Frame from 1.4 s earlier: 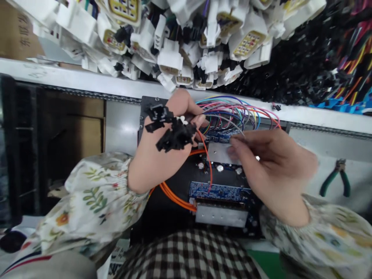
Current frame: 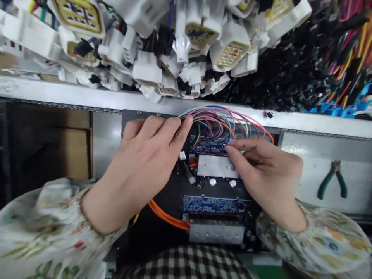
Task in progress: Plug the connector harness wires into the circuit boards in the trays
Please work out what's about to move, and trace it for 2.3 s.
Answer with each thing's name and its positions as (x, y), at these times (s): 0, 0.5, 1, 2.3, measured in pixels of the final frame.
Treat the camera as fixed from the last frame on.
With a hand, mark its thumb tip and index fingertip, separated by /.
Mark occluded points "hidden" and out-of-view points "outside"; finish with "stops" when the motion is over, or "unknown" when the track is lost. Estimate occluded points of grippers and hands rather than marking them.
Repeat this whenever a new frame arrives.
left hand: (169, 145)/(191, 122) (176, 141)/(186, 121) (177, 142)/(186, 125) outside
right hand: (228, 149)/(229, 148) (229, 151)/(228, 152) (229, 151)/(230, 151) outside

